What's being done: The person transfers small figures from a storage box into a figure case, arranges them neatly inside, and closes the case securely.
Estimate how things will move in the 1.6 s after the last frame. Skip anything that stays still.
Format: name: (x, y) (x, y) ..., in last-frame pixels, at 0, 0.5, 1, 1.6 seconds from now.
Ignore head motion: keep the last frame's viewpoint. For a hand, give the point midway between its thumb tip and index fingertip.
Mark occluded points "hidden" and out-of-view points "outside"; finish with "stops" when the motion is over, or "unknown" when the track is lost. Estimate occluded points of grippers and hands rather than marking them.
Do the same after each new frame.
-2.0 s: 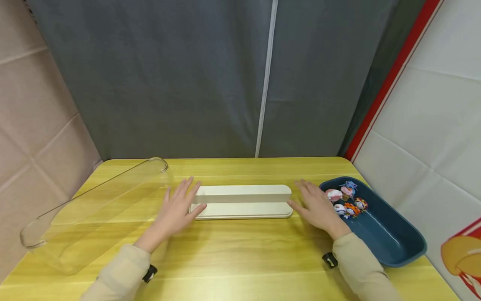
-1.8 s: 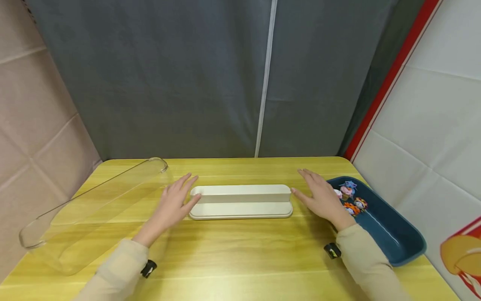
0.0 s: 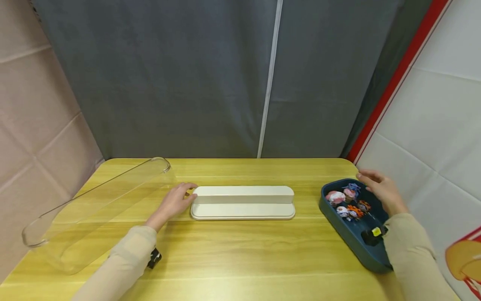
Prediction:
right hand: (363, 175) (359, 182) (356, 185) (355, 188)

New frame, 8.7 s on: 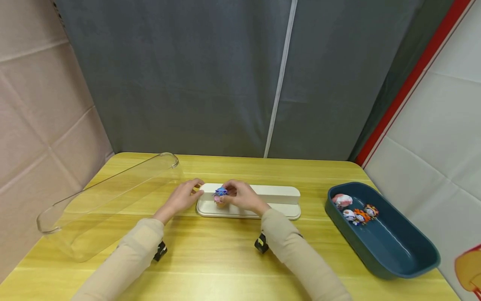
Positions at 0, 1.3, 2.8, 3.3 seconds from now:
right hand: (219, 196) (212, 197) (251, 187) (270, 185)

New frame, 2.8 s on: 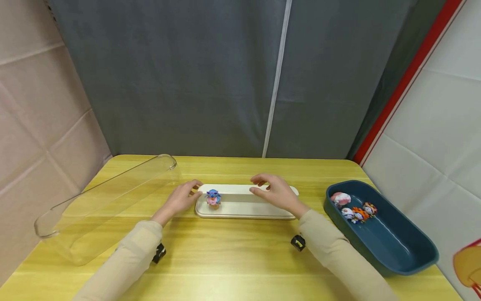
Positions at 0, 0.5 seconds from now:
right hand: (249, 187) (268, 185)

